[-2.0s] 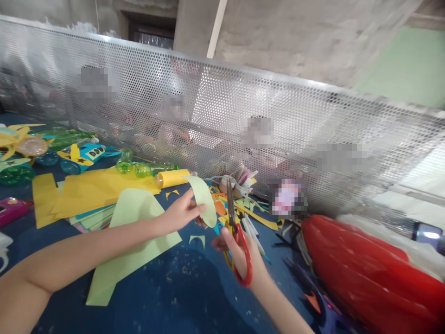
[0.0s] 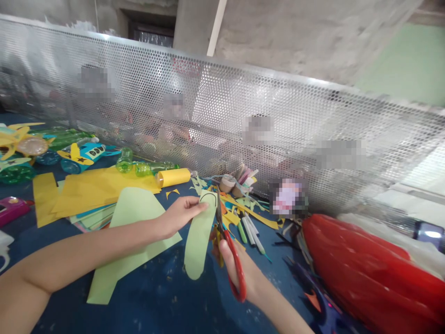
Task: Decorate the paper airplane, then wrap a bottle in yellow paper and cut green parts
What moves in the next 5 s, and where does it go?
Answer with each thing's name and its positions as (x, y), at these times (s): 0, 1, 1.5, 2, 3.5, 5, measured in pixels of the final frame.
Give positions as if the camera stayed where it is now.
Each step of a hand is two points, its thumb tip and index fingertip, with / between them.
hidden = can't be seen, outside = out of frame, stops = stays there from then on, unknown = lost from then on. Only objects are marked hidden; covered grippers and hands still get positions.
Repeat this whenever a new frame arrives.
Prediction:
red and yellow scissors: (223, 236) (224, 236) (225, 235) (226, 236) (232, 232) (230, 236)
rounded light green paper strip: (200, 235) (201, 240) (203, 239) (201, 237) (191, 215) (196, 189)
left hand: (212, 204)/(214, 211) (212, 206)/(211, 216) (213, 207)/(212, 218) (212, 206)/(212, 216) (207, 197)/(209, 203) (212, 217)/(210, 203)
right hand: (217, 238)/(216, 252) (220, 236)/(222, 260) (222, 234)/(220, 257) (223, 235)/(222, 255) (226, 228)/(234, 250) (232, 231)/(225, 256)

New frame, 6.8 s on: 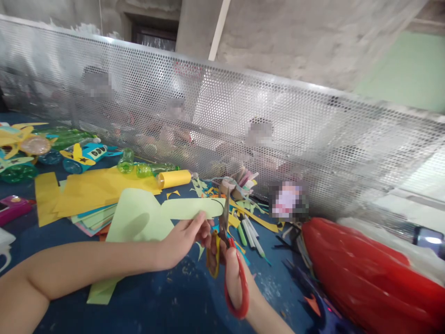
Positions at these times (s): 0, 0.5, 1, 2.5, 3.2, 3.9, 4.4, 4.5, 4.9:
rounded light green paper strip: (193, 208) (191, 201) (193, 195) (196, 188) (196, 188) (195, 189) (198, 191) (199, 193) (201, 195)
left hand: (206, 210)/(211, 231) (205, 205)/(210, 223) (204, 200)/(204, 221) (197, 193)/(195, 204) (198, 189)/(191, 199) (204, 192)/(201, 195) (208, 197)/(206, 198) (209, 200)/(207, 201) (212, 204)/(210, 203)
right hand: (225, 243)/(209, 256) (229, 238)/(222, 261) unknown

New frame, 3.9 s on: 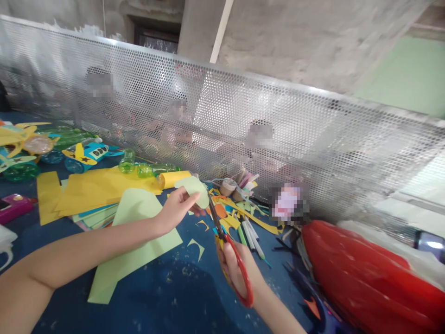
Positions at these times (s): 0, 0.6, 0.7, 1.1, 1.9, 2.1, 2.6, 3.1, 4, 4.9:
red and yellow scissors: (222, 238) (221, 238) (222, 238) (223, 237) (243, 240) (242, 241) (247, 242) stops
rounded light green paper strip: (195, 189) (199, 192) (200, 193) (202, 196) (206, 220) (206, 221) (209, 227) (210, 224) (214, 235) (217, 233)
left hand: (205, 193)/(201, 196) (209, 198)/(207, 198) (210, 201)/(208, 201) (212, 205)/(210, 204) (211, 245)/(209, 213) (211, 246)/(210, 214) (212, 241)/(215, 230) (209, 222)/(213, 229) (209, 250)/(212, 248) (212, 243)/(211, 245)
right hand: (221, 238)/(227, 264) (222, 241)/(217, 264) (223, 241)/(217, 264) (222, 240)/(219, 262) (242, 240)/(250, 248) (243, 243)/(249, 246) (212, 246)/(205, 242) (214, 238)/(214, 240) (219, 232)/(223, 237) (224, 230)/(226, 236)

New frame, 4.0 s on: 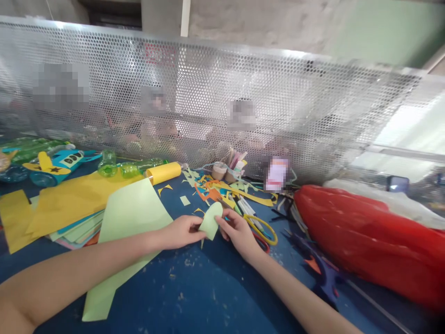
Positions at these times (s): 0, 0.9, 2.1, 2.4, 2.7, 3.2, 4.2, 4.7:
rounded light green paper strip: (211, 221) (214, 219) (208, 210) (207, 209) (208, 208) (207, 209) (207, 206) (210, 209)
left hand: (209, 237)/(212, 234) (211, 229)/(211, 231) (210, 222)/(212, 224) (210, 220)/(211, 223) (210, 220)/(212, 224) (210, 228)/(212, 225) (210, 222)/(210, 222) (210, 226)/(209, 226)
right hand: (216, 216)/(221, 220) (220, 214)/(224, 219) (217, 217)/(216, 225) (210, 226)/(217, 232) (210, 226)/(217, 232) (209, 227)/(218, 233) (214, 221)/(217, 226) (208, 228)/(210, 230)

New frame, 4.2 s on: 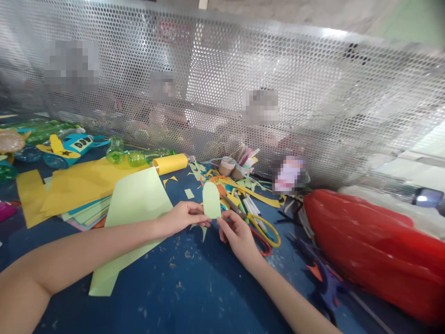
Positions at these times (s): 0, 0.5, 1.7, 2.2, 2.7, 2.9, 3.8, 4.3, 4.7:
left hand: (213, 219)/(213, 217) (212, 222)/(212, 221) (213, 222)/(214, 221) (213, 226)/(213, 224) (212, 219)/(213, 217) (212, 219)/(213, 217) (211, 214)/(213, 220) (208, 209)/(210, 211) (211, 217)/(212, 211)
right hand: (217, 217)/(220, 222) (211, 223)/(212, 225) (212, 222)/(214, 226) (209, 224)/(214, 227) (217, 216)/(215, 223) stops

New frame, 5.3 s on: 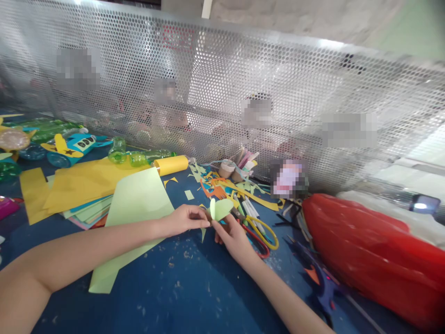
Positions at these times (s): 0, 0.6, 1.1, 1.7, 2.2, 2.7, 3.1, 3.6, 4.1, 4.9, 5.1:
red and yellow scissors: (247, 225) (247, 225) (247, 225) (247, 225) (242, 221) (242, 217) (243, 210) (225, 231) (224, 233) (221, 232) (220, 232)
rounded light green paper strip: (220, 211) (207, 215) (224, 212) (205, 226) (202, 219) (201, 217) (198, 189) (199, 204) (200, 210) (198, 212) (197, 212)
left hand: (211, 225)/(209, 225) (208, 219)/(207, 215) (208, 223)/(210, 201) (206, 228)/(212, 216) (205, 220)/(208, 199) (203, 216)/(206, 193) (199, 194)/(201, 170) (197, 208)/(211, 185) (196, 213)/(212, 191) stops
right hand: (211, 221)/(212, 218) (209, 224)/(213, 222) (231, 208)/(231, 215) (223, 213)/(222, 217) (250, 232)/(252, 226) unknown

